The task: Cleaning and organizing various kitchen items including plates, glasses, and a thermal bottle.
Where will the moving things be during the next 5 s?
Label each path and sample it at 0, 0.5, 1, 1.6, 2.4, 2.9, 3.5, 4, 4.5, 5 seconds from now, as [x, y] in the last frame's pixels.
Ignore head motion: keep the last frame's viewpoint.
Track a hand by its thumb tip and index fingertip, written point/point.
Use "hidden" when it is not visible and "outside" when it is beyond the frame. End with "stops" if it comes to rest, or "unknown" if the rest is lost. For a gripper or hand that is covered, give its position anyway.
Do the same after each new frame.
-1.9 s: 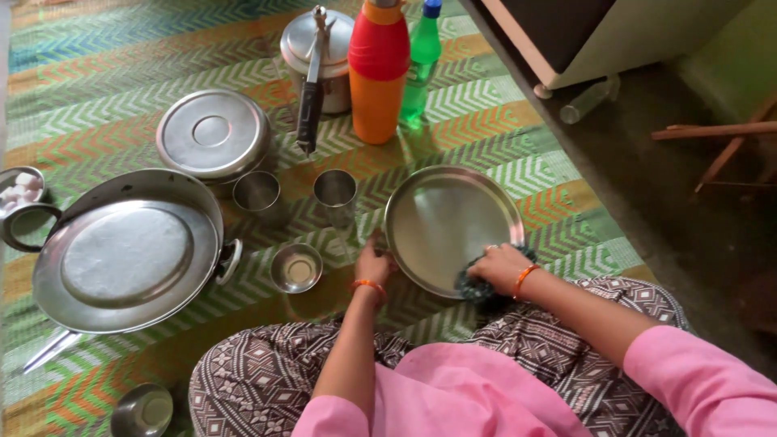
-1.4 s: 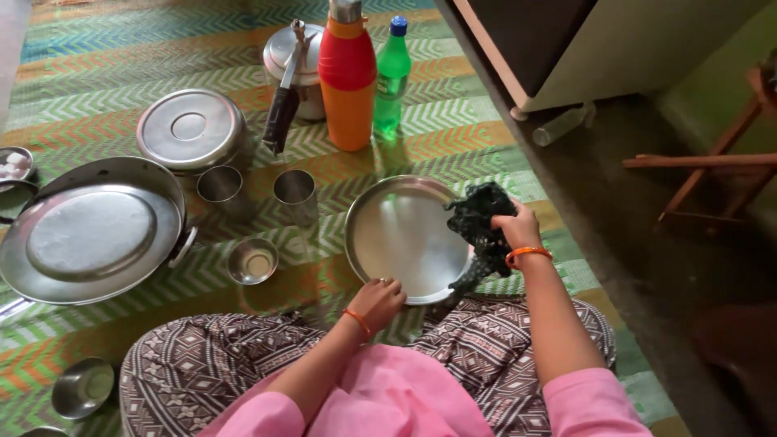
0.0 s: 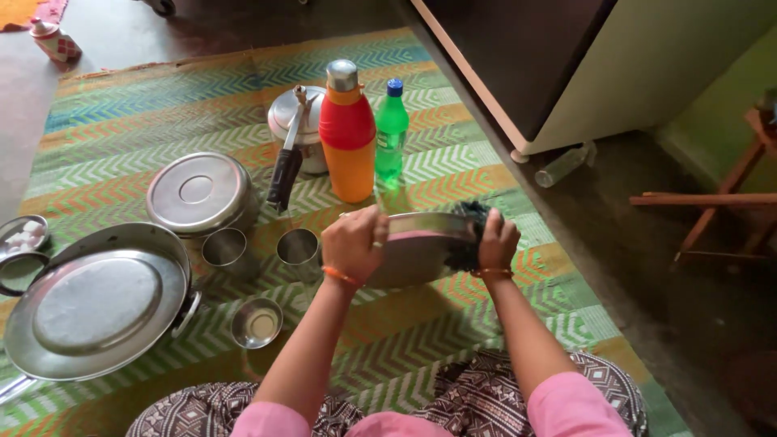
round steel plate: [413, 249] [445, 248] [463, 260] [460, 261] [456, 258] [430, 268] [422, 275] [414, 273] [419, 280] [424, 284]
dark green dotted cloth: [467, 237] [501, 221] [502, 223] [501, 227] [507, 220] [464, 226] [426, 255] [410, 282] [435, 282] [457, 247]
left hand: [387, 219]/[378, 225] [376, 219]/[385, 227] [471, 199]/[456, 224] [447, 228]/[438, 247] [467, 203]/[441, 228] [439, 212]/[428, 228] [408, 222]/[405, 243] [383, 227]/[381, 250] [398, 235]/[394, 264] [418, 245]/[409, 274]
right hand: [491, 212]/[488, 222] [515, 174]/[527, 195] [496, 180]/[502, 191] [507, 184]/[513, 200] [534, 185]/[540, 191] [472, 204]/[480, 205] [426, 243]/[436, 230] [419, 270]/[443, 259] [448, 265]/[463, 262] [469, 233]/[488, 217]

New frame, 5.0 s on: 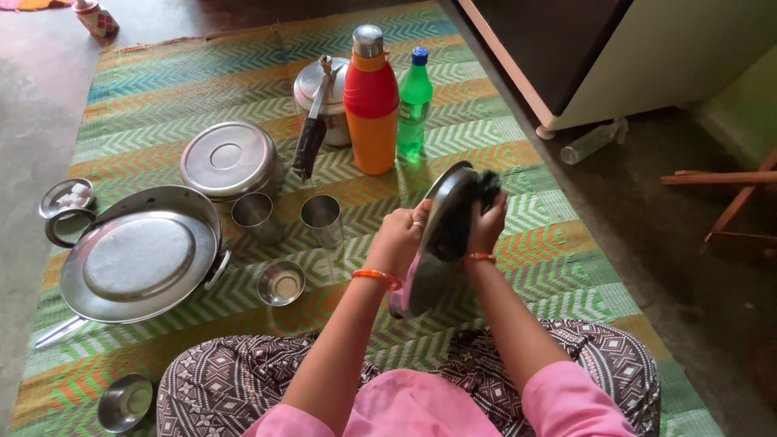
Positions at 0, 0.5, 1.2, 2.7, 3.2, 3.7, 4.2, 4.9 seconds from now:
round steel plate: [432, 239] [409, 231] [504, 211] [549, 191] stops
dark green dotted cloth: [467, 212] [405, 281] [619, 224] [449, 251] [426, 243] [405, 243] [381, 223] [396, 239]
steel drinking glass: [322, 221] [322, 221] [322, 221] [322, 221] [322, 221] [334, 192] [348, 199] [357, 199]
left hand: [426, 201]/[418, 231] [361, 196]/[371, 222] [514, 252]/[505, 241] [397, 271]/[398, 263] [375, 231]/[376, 228] [347, 224]/[350, 209] [357, 217]/[349, 213] [358, 217]/[359, 202]
right hand: [479, 198]/[498, 183] [417, 252]/[434, 232] [603, 151]/[584, 148] [453, 206]/[463, 208] [405, 206]/[420, 196] [381, 227]/[373, 207] [374, 205]/[379, 180] [358, 225]/[367, 174]

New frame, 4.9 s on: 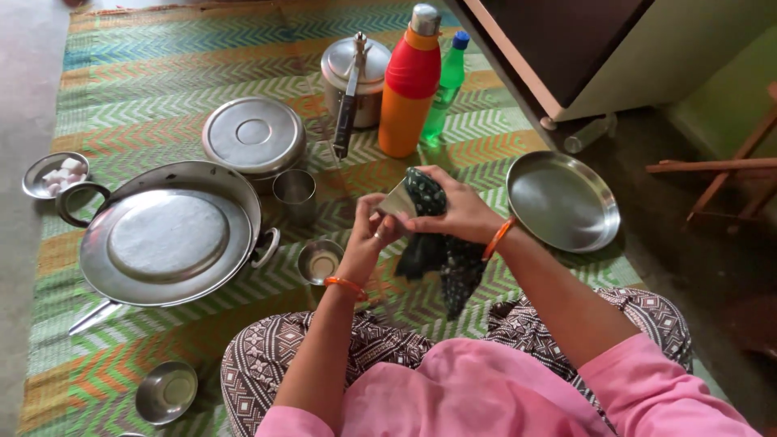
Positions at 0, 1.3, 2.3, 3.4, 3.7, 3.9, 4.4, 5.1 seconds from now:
dark green dotted cloth: [444, 243] [415, 246] [407, 259] [415, 221] [422, 225] [417, 227] [439, 234] [454, 269]
steel drinking glass: [402, 202] [379, 209] [368, 205] [386, 178] stops
steel drinking glass: [295, 195] [295, 195] [295, 195] [295, 195] [315, 190] [326, 191] [422, 216] [428, 234]
left hand: [389, 219]/[385, 204] [386, 217]/[379, 203] [385, 220]/[359, 198] [337, 222]/[310, 190] [323, 216]/[314, 209] [337, 207]/[325, 207] [395, 238]/[401, 227] [424, 242]/[398, 237]
right hand: [409, 228]/[409, 176] [390, 244]/[399, 178] [395, 234]/[386, 228] [406, 200]/[403, 182] [412, 216]/[435, 191] [411, 235]/[431, 205] [417, 240]/[441, 179] [437, 266]/[441, 209]

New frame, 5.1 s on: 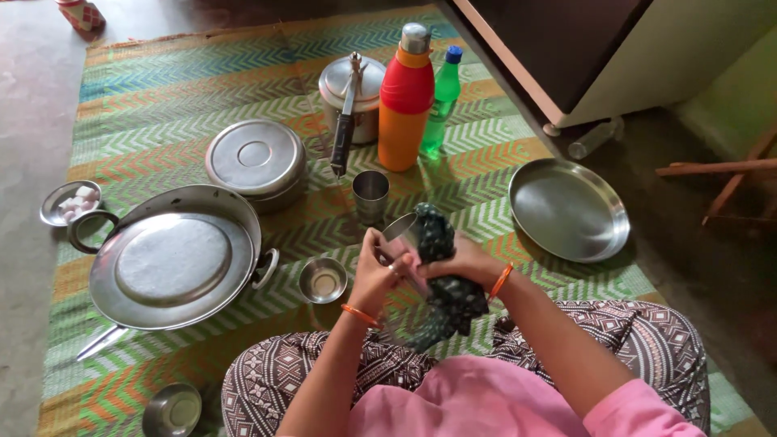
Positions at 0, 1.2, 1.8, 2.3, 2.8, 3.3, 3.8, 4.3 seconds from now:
dark green dotted cloth: [443, 279] [427, 285] [418, 285] [414, 266] [424, 284] [434, 276] [454, 257] [442, 240]
steel drinking glass: [406, 246] [396, 229] [372, 232] [345, 213] [315, 221] [305, 227] stops
left hand: [410, 253]/[386, 249] [400, 248]/[370, 208] [381, 245]/[371, 213] [363, 226]/[341, 215] [331, 232]/[329, 224] [357, 232]/[335, 207] [371, 232]/[363, 212] [367, 233]/[365, 220]
right hand: [424, 277]/[428, 219] [422, 241]/[408, 253] [401, 267]/[408, 242] [405, 251]/[410, 230] [414, 269]/[421, 248] [424, 257]/[435, 235] [458, 239]/[455, 215] [458, 268]/[444, 237]

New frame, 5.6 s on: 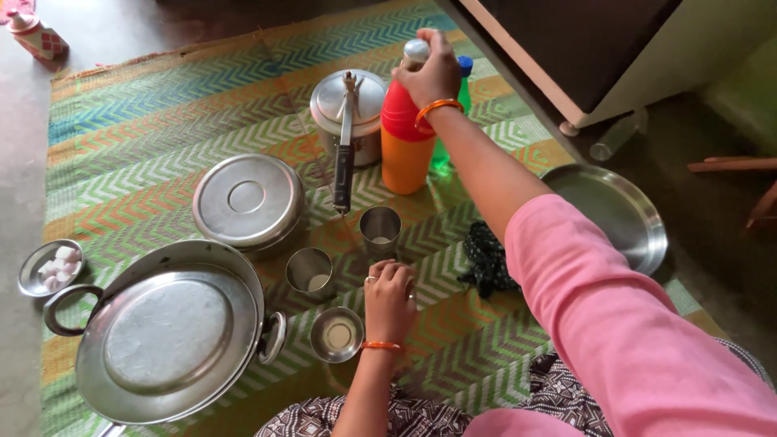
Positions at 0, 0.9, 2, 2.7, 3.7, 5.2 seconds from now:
red and orange thermal bottle: [408, 131] [482, 207] [522, 295] [511, 288] stops
silver bottle cap: [416, 52] [543, 162] [608, 257] [637, 281] [687, 297] [729, 307]
left hand: [408, 285]/[410, 275] [416, 290]/[419, 279] [538, 238]/[507, 216] [539, 248]/[512, 219] [553, 254]/[524, 221] [549, 251]/[522, 215]
right hand: [393, 70]/[420, 32] [501, 162]/[525, 137] [511, 231]/[523, 205] [525, 249]/[530, 226] [538, 251]/[534, 225] [535, 247]/[525, 216]

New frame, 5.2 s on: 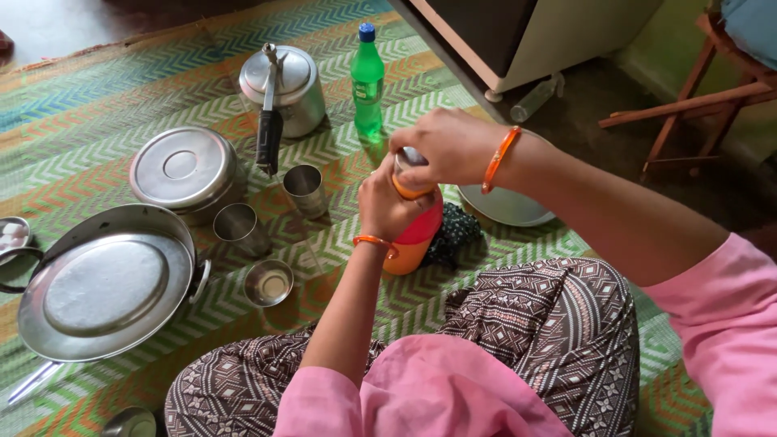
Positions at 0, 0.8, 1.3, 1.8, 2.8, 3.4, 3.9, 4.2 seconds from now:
dark green dotted cloth: [455, 234] [455, 234] [455, 234] [455, 234] [394, 128] [344, 131] stops
red and orange thermal bottle: [412, 226] [413, 225] [410, 223] [414, 219] [337, 223] [378, 234] [371, 215] [361, 230]
silver bottle cap: [413, 158] [417, 149] [468, 198] [477, 252] [460, 241] [460, 241] [460, 241] hidden
left hand: [434, 189]/[410, 159] [437, 189]/[411, 161] [433, 192]/[407, 167] [439, 190]/[413, 166] [351, 216]/[324, 186] [384, 221]/[346, 175] [351, 238]/[331, 190] [327, 220]/[298, 188]
right hand: [406, 181]/[400, 155] [420, 176]/[399, 143] [455, 199]/[475, 204] [469, 266]/[484, 252] [423, 149]/[429, 117] [386, 284]/[381, 253] [380, 270]/[375, 222] [368, 237]/[377, 150]

